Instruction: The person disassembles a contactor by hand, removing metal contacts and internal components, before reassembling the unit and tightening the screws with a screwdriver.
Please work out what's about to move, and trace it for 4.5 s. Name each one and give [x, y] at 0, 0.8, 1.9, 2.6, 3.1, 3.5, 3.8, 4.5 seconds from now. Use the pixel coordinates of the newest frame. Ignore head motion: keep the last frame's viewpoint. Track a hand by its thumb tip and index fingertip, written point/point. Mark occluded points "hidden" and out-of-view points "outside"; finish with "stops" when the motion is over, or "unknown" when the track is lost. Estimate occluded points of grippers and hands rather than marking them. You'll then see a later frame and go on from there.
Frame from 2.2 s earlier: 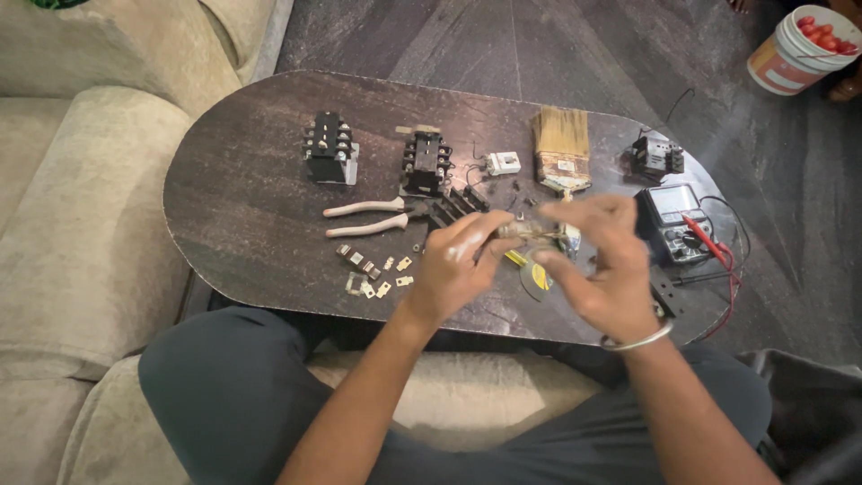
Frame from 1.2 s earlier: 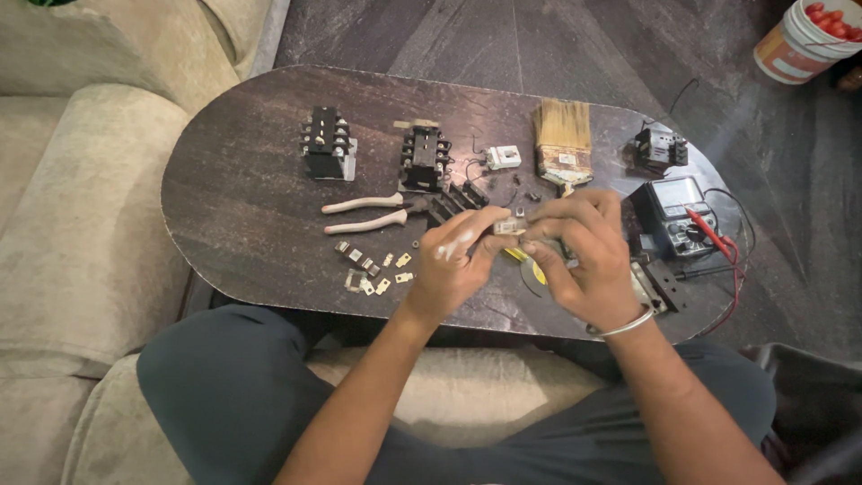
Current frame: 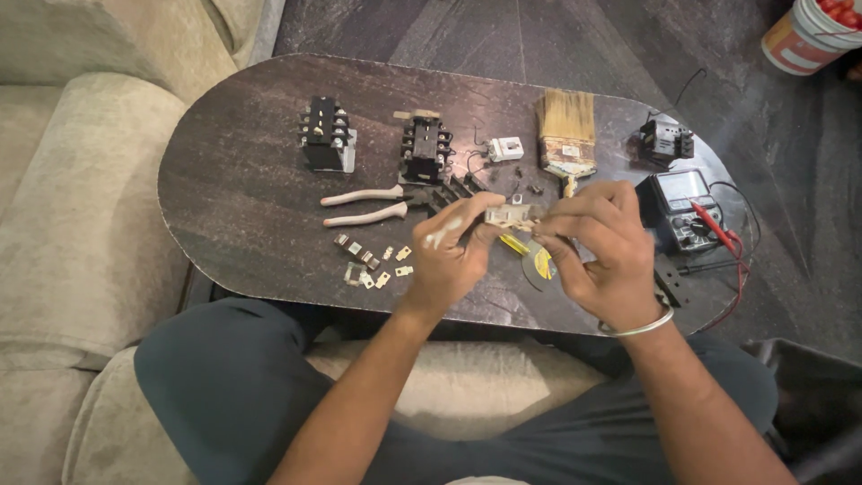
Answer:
beige and metal contact carrier: [515, 216] [515, 216] [550, 230] [537, 236] [550, 232] [572, 224] [581, 214] [571, 225]
black ribbed contactor housing: [455, 194] [455, 194] [455, 194] [460, 192] [528, 161] [567, 158] [536, 163] [509, 201]
left hand: [506, 220]/[500, 198] [505, 220]/[505, 202] [539, 241]/[537, 217] [463, 223]/[433, 166] [528, 214]/[479, 119] [543, 215]/[501, 113] [518, 217]/[485, 120] [488, 252]/[466, 148]
right hand: [540, 236]/[545, 226] [543, 226]/[546, 213] [551, 246]/[550, 218] [540, 250]/[538, 230] [552, 243]/[557, 220] [571, 237]/[579, 211] [579, 229]/[600, 203] [568, 238]/[594, 211]

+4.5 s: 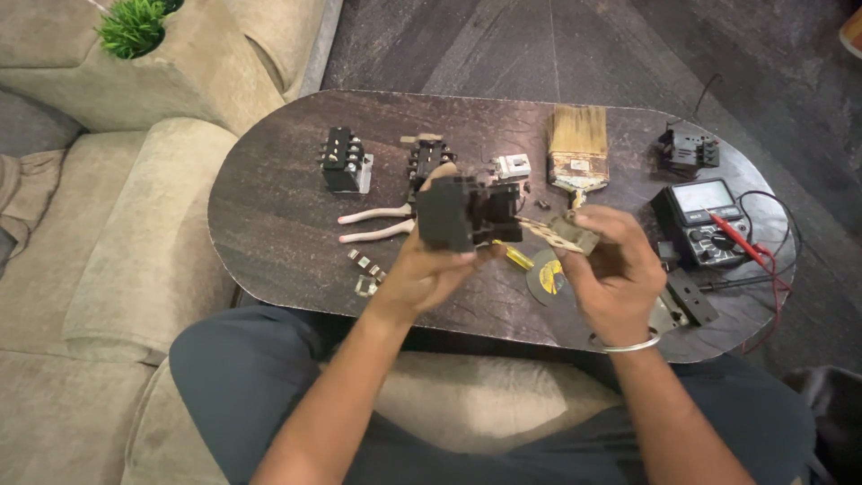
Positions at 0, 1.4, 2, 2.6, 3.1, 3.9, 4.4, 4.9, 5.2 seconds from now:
beige and metal contact carrier: [560, 236] [499, 234] [501, 234] [505, 237] [513, 245] [536, 238] [562, 240] [533, 246] [489, 241]
black ribbed contactor housing: [467, 214] [474, 224] [475, 221] [482, 224] [490, 228] [504, 223] [519, 231] [491, 234] [455, 232]
left hand: [472, 262]/[455, 169] [422, 266]/[486, 165] [417, 266]/[495, 155] [423, 269]/[502, 157] [429, 278]/[509, 164] [451, 266]/[520, 157] [483, 294]/[524, 157] [452, 282]/[490, 182] [425, 281]/[455, 179]
right hand: [561, 249]/[579, 221] [514, 249]/[506, 247] [509, 251]/[503, 246] [512, 255]/[506, 251] [517, 258]/[517, 258] [550, 250]/[561, 217] [556, 255]/[576, 234] [542, 261]/[565, 235] [546, 264]/[551, 247]

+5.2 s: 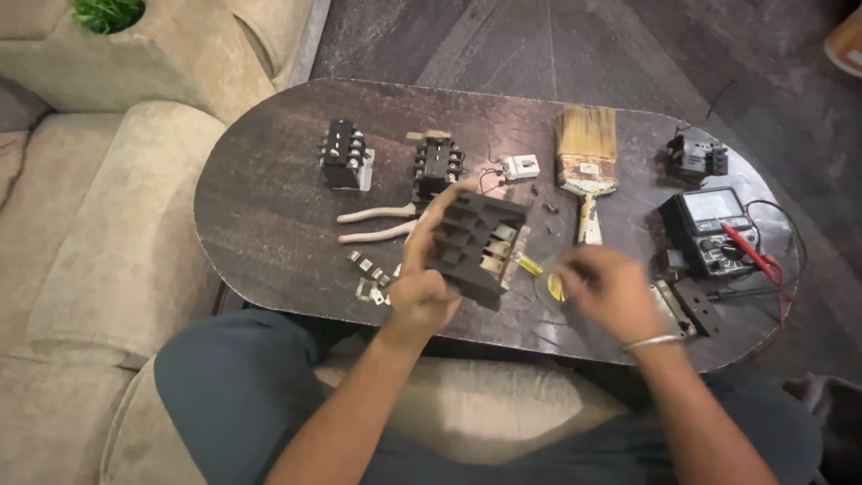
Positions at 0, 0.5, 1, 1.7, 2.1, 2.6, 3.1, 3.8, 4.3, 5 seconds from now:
beige and metal contact carrier: [506, 253] [496, 260] [502, 251] [494, 250] [496, 250] [507, 256] [510, 260] [515, 256] [516, 261] [520, 269]
black ribbed contactor housing: [478, 247] [467, 254] [476, 249] [471, 248] [473, 249] [486, 250] [486, 252] [491, 250] [494, 253] [492, 262]
yellow screwdriver: [531, 267] [565, 227] [580, 232] [545, 229] [542, 237] [549, 242] [565, 253] [574, 250] [578, 257] [557, 312]
left hand: [438, 295]/[471, 184] [433, 298]/[466, 193] [434, 284]/[471, 196] [426, 280]/[470, 197] [429, 280]/[471, 198] [443, 287]/[482, 201] [434, 281]/[488, 200] [438, 273]/[494, 198] [437, 276]/[497, 201] [454, 315]/[484, 203]
right hand: [553, 272]/[559, 254] [580, 240]/[583, 228] [589, 225]/[594, 216] [550, 234]/[551, 222] [552, 243]/[550, 226] [558, 253]/[556, 237] [576, 264]/[577, 245] [588, 251]/[590, 244] [597, 257]/[599, 252] [560, 262]/[535, 290]

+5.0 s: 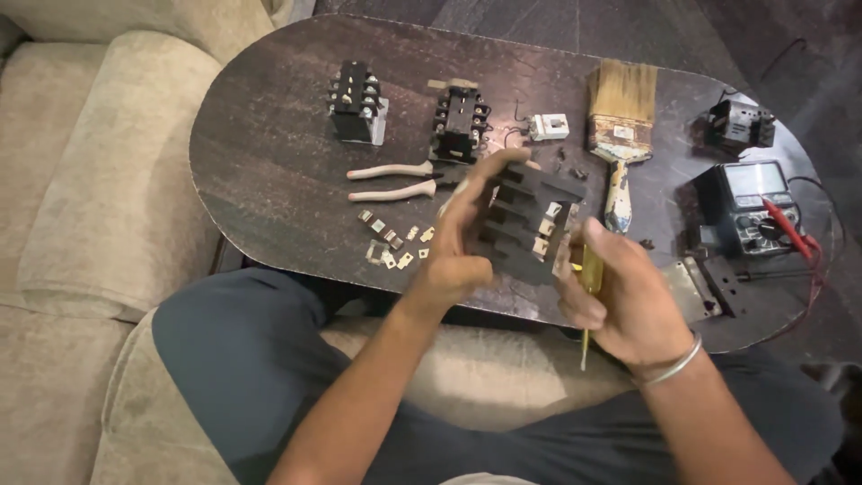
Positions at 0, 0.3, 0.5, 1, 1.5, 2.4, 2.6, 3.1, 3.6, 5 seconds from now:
beige and metal contact carrier: [555, 233] [558, 241] [560, 242] [565, 249] hidden hidden hidden hidden [552, 224] [530, 223]
black ribbed contactor housing: [528, 224] [537, 227] [539, 227] [540, 231] [538, 224] [536, 222] [535, 227] [535, 231] [530, 211] [505, 205]
yellow screwdriver: [591, 280] [581, 270] [580, 272] [567, 281] hidden hidden hidden [544, 290] [557, 261] [581, 271]
left hand: [482, 278]/[523, 157] [496, 280]/[529, 163] [498, 283]/[529, 165] [511, 280]/[538, 174] [511, 279]/[530, 172] [505, 280]/[527, 166] [503, 284]/[529, 171] [508, 285]/[534, 182] [489, 267]/[512, 148] [449, 251]/[506, 152]
right hand: [596, 228]/[566, 256] [582, 214]/[559, 223] [584, 213]/[564, 223] [578, 216]/[552, 206] [568, 200]/[554, 207] [561, 211]/[548, 208] [561, 214]/[546, 209] [559, 216]/[543, 204] [571, 210]/[545, 200] [553, 212]/[548, 233]

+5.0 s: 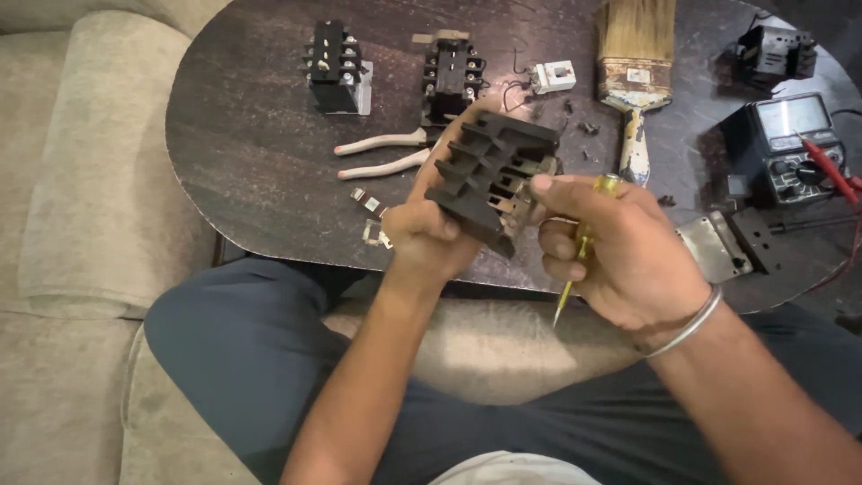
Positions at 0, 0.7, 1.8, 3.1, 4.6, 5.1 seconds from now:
beige and metal contact carrier: [523, 195] [520, 192] [522, 212] [487, 200] [500, 214] [496, 214]
black ribbed contactor housing: [493, 178] [491, 175] [494, 192] [470, 184] [477, 190] [476, 192]
yellow screwdriver: [583, 245] [577, 244] [575, 269] [547, 247] [561, 259] [559, 257]
left hand: [433, 235]/[491, 116] [434, 236]/[490, 111] [446, 243]/[492, 120] [409, 225]/[482, 121] [422, 235]/[493, 128] [419, 237]/[495, 132]
right hand: [547, 180]/[543, 205] [543, 182]/[545, 203] [546, 216]/[541, 228] [505, 205]/[500, 209] [514, 223]/[506, 229] [513, 218]/[499, 227]

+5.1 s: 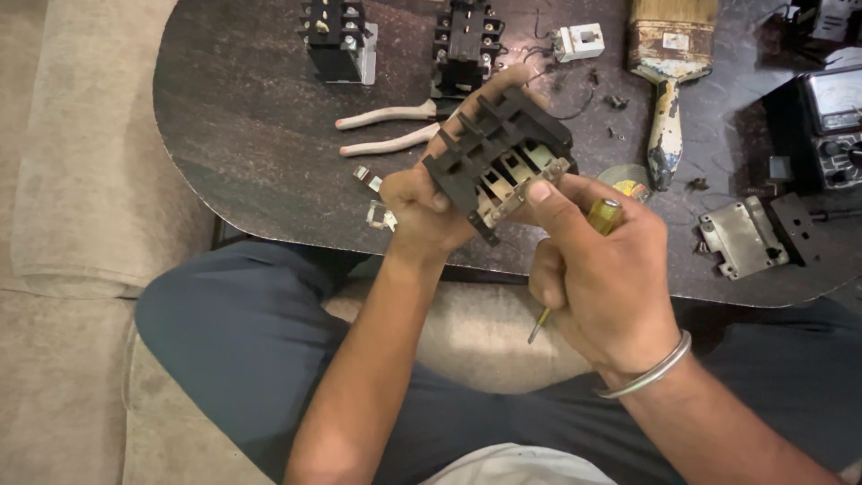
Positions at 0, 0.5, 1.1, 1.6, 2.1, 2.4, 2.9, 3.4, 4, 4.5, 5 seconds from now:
beige and metal contact carrier: [520, 183] [521, 180] [528, 181] [528, 182] [539, 182] [541, 184] [532, 193] [539, 194] [552, 198] [550, 208] [564, 175]
black ribbed contactor housing: [497, 158] [499, 155] [503, 156] [503, 157] [511, 158] [513, 159] [507, 163] [512, 165] [526, 174] [531, 179] [545, 144]
yellow screwdriver: [591, 236] [594, 229] [599, 236] [602, 242] [610, 237] [613, 239] [602, 248] [602, 248] [589, 275] [595, 275] [609, 242]
left hand: [430, 209]/[521, 84] [436, 211]/[518, 80] [437, 216]/[510, 85] [440, 216]/[511, 84] [446, 210]/[525, 78] [441, 205]/[521, 77] [436, 221]/[523, 84] [439, 225]/[525, 86] [470, 226]/[532, 101] [470, 225]/[520, 92] [470, 165]/[533, 91]
right hand: [540, 190]/[522, 199] [545, 183]/[527, 195] [550, 189]/[527, 182] [547, 196]/[535, 183] [558, 192]/[544, 182] [560, 195]/[549, 186] [555, 207]/[541, 199] [561, 204]/[540, 191] [573, 206]/[559, 207] [569, 219]/[558, 210] [579, 199]/[578, 203]

